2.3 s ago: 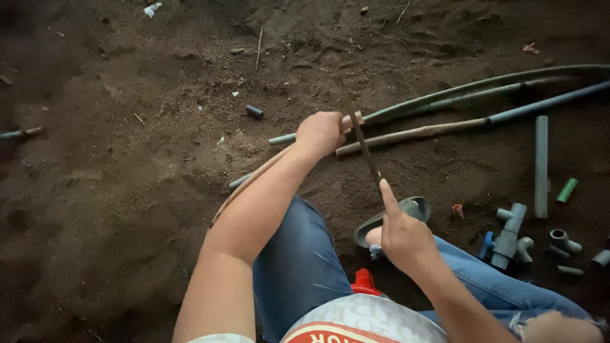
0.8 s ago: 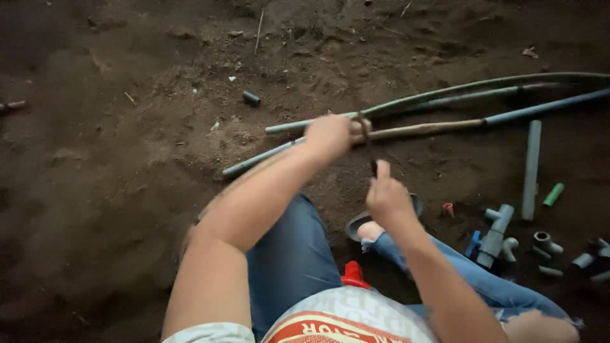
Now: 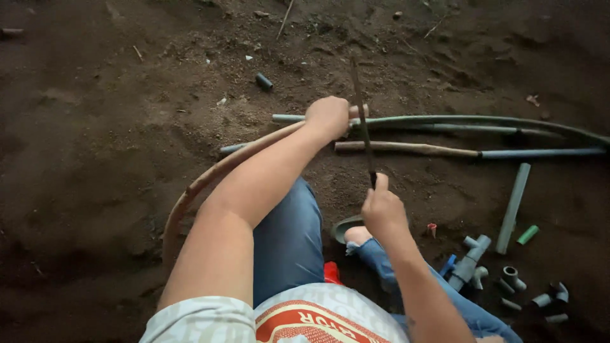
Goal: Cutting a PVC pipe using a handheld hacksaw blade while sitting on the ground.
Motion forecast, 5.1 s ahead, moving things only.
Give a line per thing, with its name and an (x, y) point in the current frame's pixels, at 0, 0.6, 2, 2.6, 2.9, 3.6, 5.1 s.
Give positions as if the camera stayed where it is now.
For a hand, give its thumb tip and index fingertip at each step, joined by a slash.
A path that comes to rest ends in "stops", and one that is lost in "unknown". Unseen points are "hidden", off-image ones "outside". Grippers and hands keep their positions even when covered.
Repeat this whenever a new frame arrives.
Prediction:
hacksaw blade with black handle: (364, 129) (363, 129) (401, 148) (386, 155) (380, 157) (374, 163) (366, 171)
curved tan PVC pipe: (212, 174) (221, 168) (229, 162) (232, 164) (237, 162) (241, 158) (362, 124)
left hand: (344, 119)/(339, 120) (344, 123)/(339, 124) (342, 127)/(340, 126) (341, 129)/(341, 127) (341, 129)/(339, 128) (339, 132)/(340, 130) (361, 130)/(354, 131)
right hand: (372, 193)/(379, 178) (370, 194)/(375, 178) (390, 225)/(394, 209) (385, 227)/(387, 209) (382, 228)/(384, 210) (377, 232)/(381, 214) (367, 237)/(375, 218)

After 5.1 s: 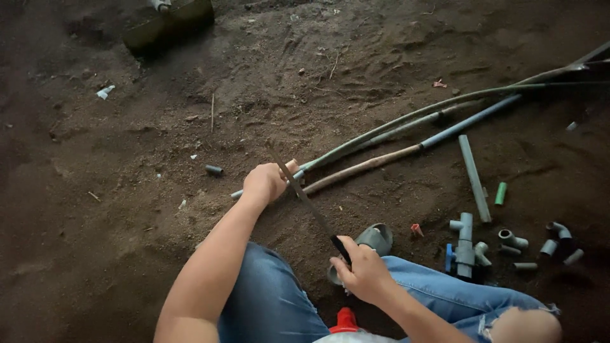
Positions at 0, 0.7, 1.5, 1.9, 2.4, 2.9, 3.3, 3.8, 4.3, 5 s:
hacksaw blade with black handle: (310, 205) (308, 205) (314, 194) (314, 195) (309, 197) (303, 196) (306, 195) (300, 191) (312, 184) (307, 181)
curved tan PVC pipe: (292, 166) (291, 166) (191, 256) (192, 253) (189, 259) (190, 255) (194, 242) (193, 244) (212, 238) (186, 259)
left hand: (292, 172)/(289, 174) (288, 175)/(294, 168) (279, 179)/(276, 178) (277, 178)/(275, 177) (275, 181)/(274, 179) (276, 183)/(270, 185) (271, 183)/(268, 183) (269, 181)/(267, 181) (298, 186)/(291, 185) (281, 175)/(280, 177)
right hand: (336, 263)/(336, 242) (336, 264)/(335, 242) (349, 258)/(341, 221) (346, 254)/(344, 218) (344, 259)/(337, 227) (337, 252)/(327, 217) (341, 256)/(331, 217) (337, 248)/(326, 215) (338, 225)/(322, 197) (340, 227)/(329, 198)

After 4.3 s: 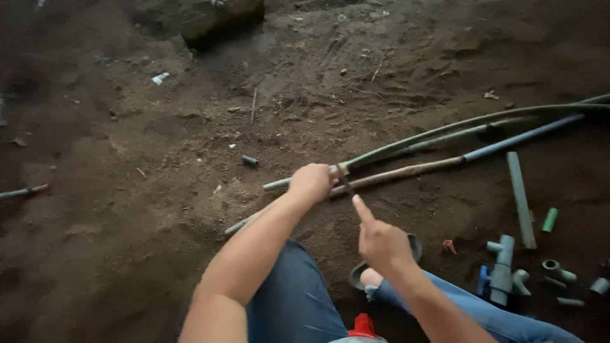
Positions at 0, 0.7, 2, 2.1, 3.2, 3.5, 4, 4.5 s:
hacksaw blade with black handle: (347, 185) (342, 181) (340, 178) (342, 179) (336, 188) (335, 190) (330, 189) (328, 185)
curved tan PVC pipe: (244, 225) (219, 241) (224, 244) (226, 243) (217, 243) (222, 234) (225, 225) (228, 219)
left hand: (331, 185)/(324, 183) (316, 172)/(314, 174) (322, 174)/(315, 174) (323, 174)/(316, 176) (314, 174)/(310, 176) (308, 178)/(307, 177) (302, 174)/(300, 174) (307, 171)/(299, 173)
right hand: (369, 229)/(355, 199) (371, 232)/(363, 201) (371, 234)/(361, 202) (372, 234)/(363, 202) (363, 258)/(358, 212) (359, 253)/(358, 213) stops

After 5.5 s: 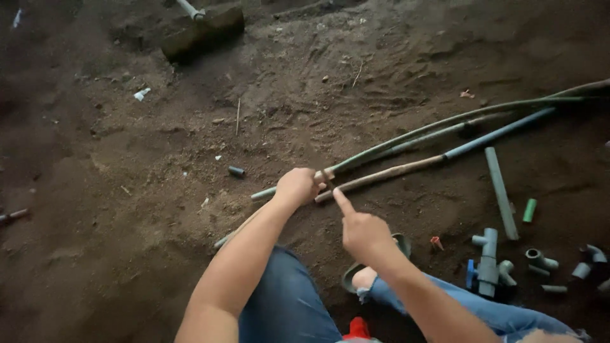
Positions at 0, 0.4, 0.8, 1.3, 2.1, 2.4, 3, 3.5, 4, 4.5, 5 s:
curved tan PVC pipe: (235, 232) (317, 176) (232, 229) (232, 238) (329, 180) (330, 178) (222, 241) (223, 249) (219, 242) (232, 224) (234, 230)
left hand: (319, 187)/(313, 184) (316, 190)/(306, 191) (307, 184)/(298, 187) (314, 188)/(311, 192) (322, 188)/(316, 191) (334, 189)/(325, 186) (311, 184)/(307, 189) (311, 181)/(308, 183) (307, 181)/(300, 182) (305, 180)/(302, 181) (313, 190)/(305, 190)
right hand: (349, 221)/(337, 190) (346, 224)/(337, 191) (349, 240)/(342, 204) (351, 237)/(346, 206) (351, 224)/(346, 192) (357, 224)/(349, 188) (350, 233)/(344, 199) (355, 243)/(350, 206) (356, 248)/(350, 213) (356, 234)/(345, 201) (349, 233)/(340, 199)

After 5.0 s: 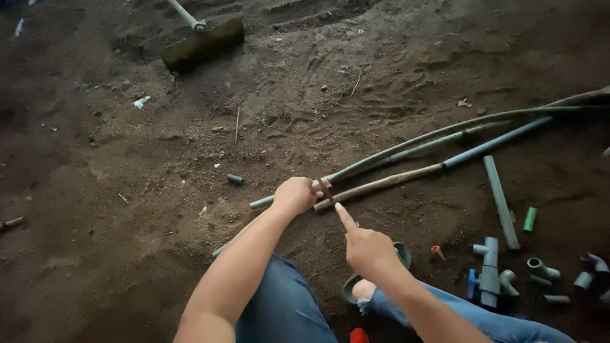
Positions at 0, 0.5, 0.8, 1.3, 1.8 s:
curved tan PVC pipe: (235, 236) (236, 238) (320, 188) (322, 187) (236, 245)

